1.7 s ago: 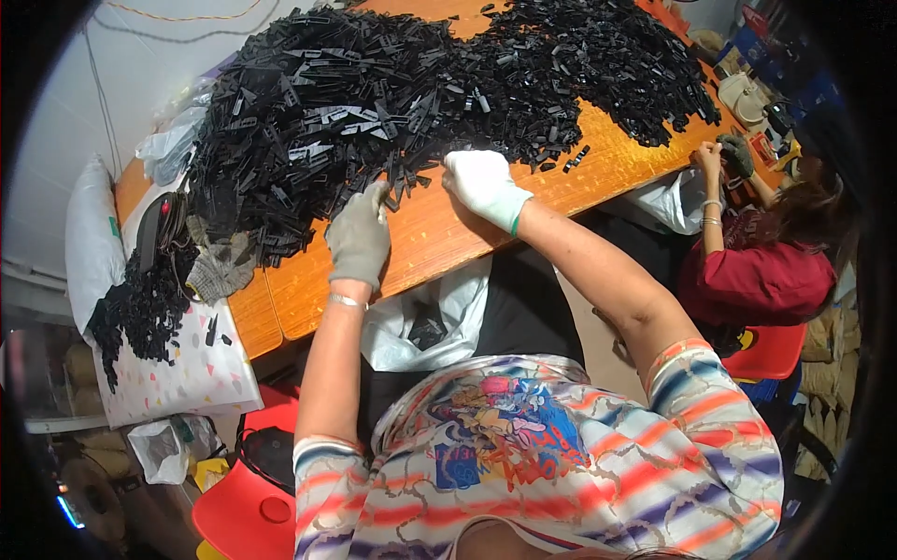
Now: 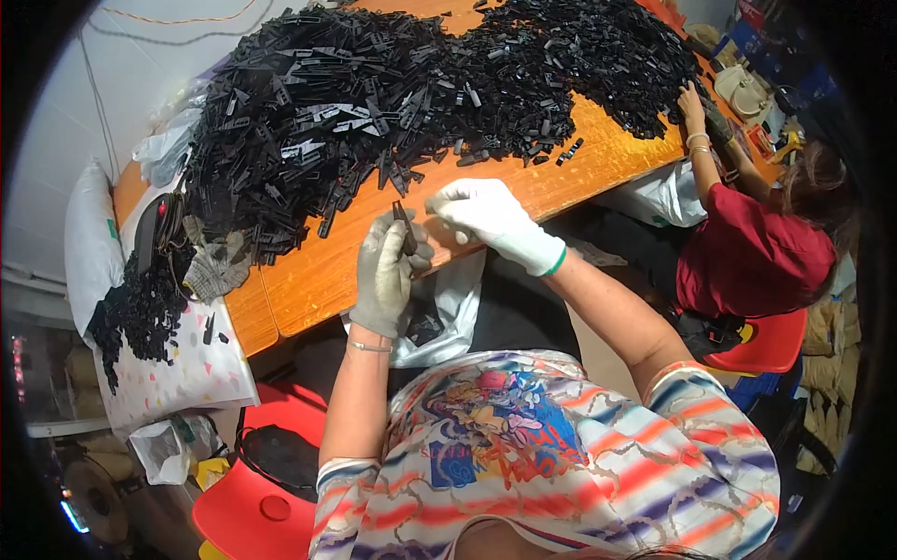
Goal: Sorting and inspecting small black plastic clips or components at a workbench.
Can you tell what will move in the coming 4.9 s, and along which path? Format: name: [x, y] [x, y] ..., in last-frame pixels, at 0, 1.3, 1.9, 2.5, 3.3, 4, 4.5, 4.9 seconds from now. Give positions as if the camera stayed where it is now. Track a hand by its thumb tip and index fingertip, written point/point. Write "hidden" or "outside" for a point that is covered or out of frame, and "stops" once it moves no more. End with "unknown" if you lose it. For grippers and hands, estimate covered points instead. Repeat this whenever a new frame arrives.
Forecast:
black plastic clip: [404, 228] hidden [433, 230] [408, 233] hidden hidden hidden hidden
black plastic clip: hidden hidden hidden hidden hidden hidden [405, 183] [403, 204]
left hand: [398, 221]/[408, 215] [402, 230]/[410, 226] [423, 219]/[428, 244] [392, 228]/[417, 238] [398, 315]/[392, 297] [384, 178]/[375, 180] [394, 191]/[383, 187] [394, 195]/[383, 190]
right hand: [442, 212]/[432, 214] [413, 227]/[419, 218] [447, 227]/[452, 222] [435, 220]/[422, 201] [469, 172]/[467, 166] [449, 192]/[454, 189] [433, 198]/[432, 195] [415, 177]/[413, 165]

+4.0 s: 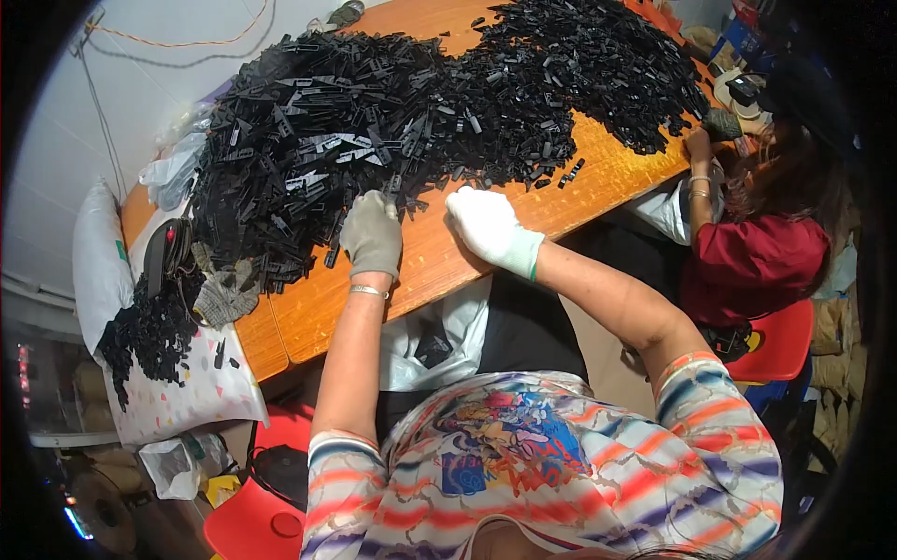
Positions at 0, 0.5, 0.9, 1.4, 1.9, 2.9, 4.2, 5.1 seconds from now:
black plastic clip: hidden [409, 209] [408, 230] [409, 232] [410, 234] [411, 252] [416, 224] [420, 308]
left hand: [389, 204]/[380, 206] [398, 217]/[388, 213] [399, 221]/[388, 217] [392, 227]/[384, 213] [411, 232]/[401, 221] [398, 244]/[410, 239] [407, 225]/[420, 231] [423, 313]/[438, 315]
right hand: [453, 217]/[458, 214] [437, 225]/[436, 221] [419, 204]/[417, 192] [402, 228]/[398, 219] [423, 224]/[423, 212] [417, 230]/[413, 217] [423, 226]/[427, 221] [420, 297]/[426, 304]

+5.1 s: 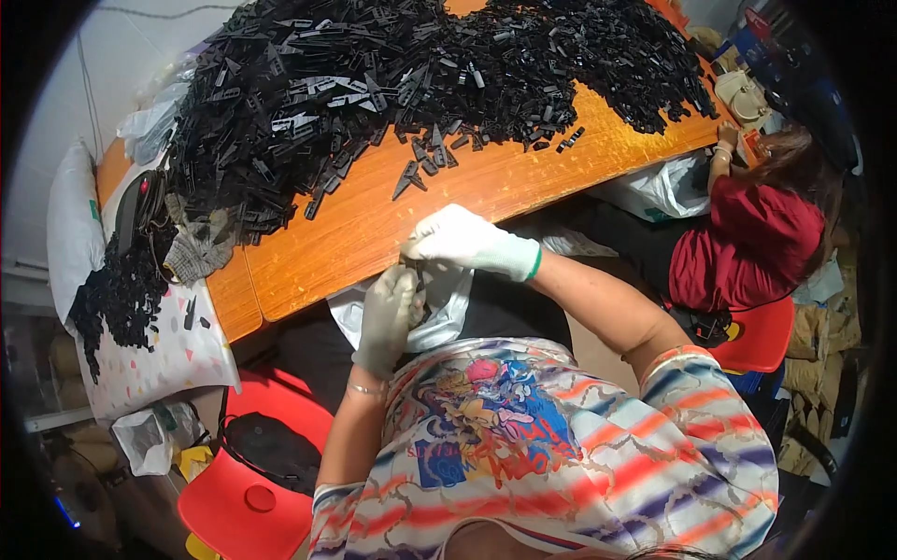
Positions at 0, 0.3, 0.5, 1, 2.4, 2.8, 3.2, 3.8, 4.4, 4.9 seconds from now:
black plastic clip: [405, 181] [405, 181] [401, 185] hidden hidden hidden [408, 229] hidden hidden hidden
black plastic clip: hidden hidden hidden hidden hidden hidden hidden [422, 156] [394, 186] [389, 207]
left hand: [410, 269]/[426, 272] [386, 302]/[381, 286] [388, 275]/[390, 261] [398, 182]/[405, 176] [394, 217]/[403, 216] [404, 191]/[413, 208] [394, 230]/[407, 240] [385, 297]/[378, 280] [400, 188]/[399, 179] [380, 199]/[392, 191]
right hand: [408, 251]/[413, 260] [415, 183]/[416, 177] [411, 185]/[412, 177] [440, 192]/[446, 200] [403, 218]/[407, 206] [418, 204]/[428, 198] [418, 201]/[412, 217] [429, 152]/[446, 154] [411, 194]/[410, 186] [452, 159]/[461, 156]

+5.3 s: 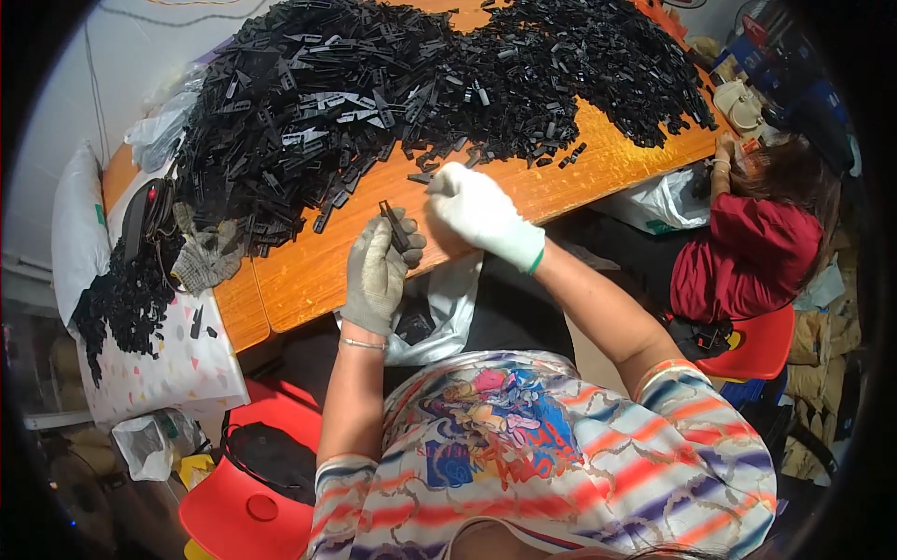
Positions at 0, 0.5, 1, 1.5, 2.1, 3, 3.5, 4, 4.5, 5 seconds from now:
black plastic clip: [394, 227] [396, 223] hidden hidden [399, 251] [384, 282] hidden hidden hidden hidden
black plastic clip: [422, 178] [422, 178] [422, 178] [422, 178] [422, 178] [422, 178] [436, 172] [390, 241] [395, 247] [388, 249]
left hand: [381, 219]/[397, 210] [383, 221]/[399, 216] [394, 229]/[403, 247] [375, 207]/[385, 221] [395, 248]/[405, 258] [378, 290]/[391, 280] [383, 297]/[373, 275] [380, 239]/[394, 231] [392, 247]/[395, 245] [383, 247]/[390, 234]
right hand: [437, 195]/[438, 188] [406, 204]/[402, 196] [405, 233]/[407, 225] [390, 229]/[396, 219] [403, 233]/[400, 241] [432, 193]/[430, 197] [442, 181]/[449, 177] [421, 229]/[426, 244] [418, 169]/[434, 169] [447, 186]/[452, 183]

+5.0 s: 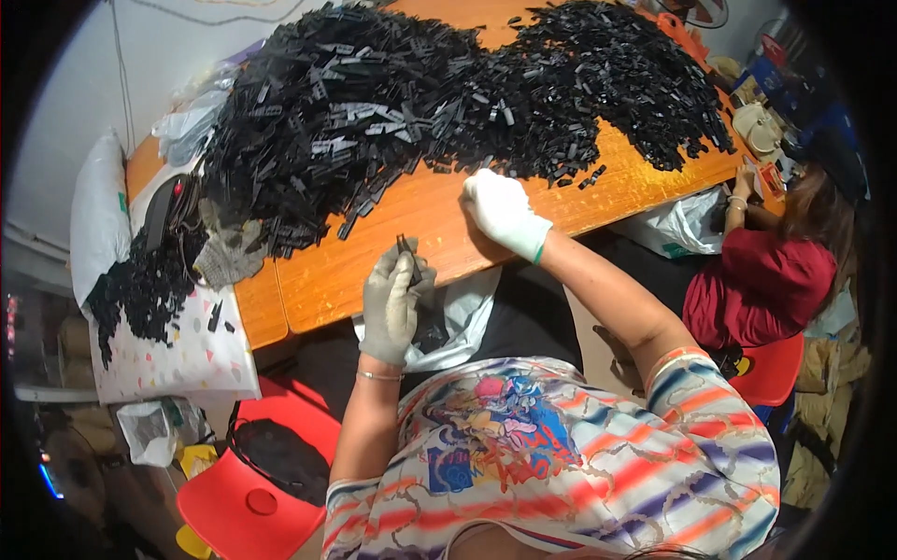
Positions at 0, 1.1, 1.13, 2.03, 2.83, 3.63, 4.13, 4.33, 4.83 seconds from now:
black plastic clip: hidden hidden hidden hidden hidden [402, 231] [408, 239] [410, 249] [416, 252]
left hand: [403, 257]/[410, 245] [400, 256]/[409, 247] [400, 257]/[409, 249] [404, 252]/[413, 252] [397, 306]/[392, 282] [388, 239]/[387, 211] [395, 252]/[392, 239] [403, 257]/[401, 247] [411, 258]/[404, 248]
right hand: [468, 201]/[473, 199] [410, 241]/[407, 228] [411, 245]/[407, 233] [421, 230]/[409, 234] [538, 192]/[534, 171] [505, 186]/[490, 171] [464, 203]/[464, 199] [462, 207]/[463, 203] [465, 217]/[471, 209]

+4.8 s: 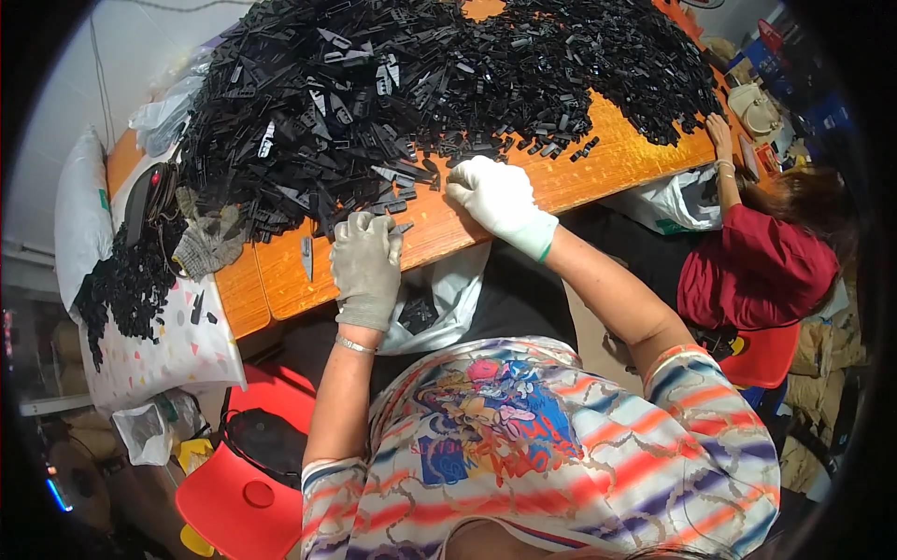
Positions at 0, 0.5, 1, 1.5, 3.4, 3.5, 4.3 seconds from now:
black plastic clip: [401, 230] [394, 220] [385, 221] [403, 245] [407, 258] stops
left hand: [395, 236]/[388, 226] [393, 234]/[380, 220] [390, 232]/[388, 215] [409, 252]/[409, 232] [396, 262]/[413, 246] [396, 262]/[411, 245] [408, 271]/[415, 267]
right hand: [452, 191]/[458, 183] [459, 182]/[469, 169] [453, 182]/[455, 189] [427, 260]/[424, 256] [424, 239]/[417, 228] [423, 239]/[416, 229] [414, 265]/[412, 247]

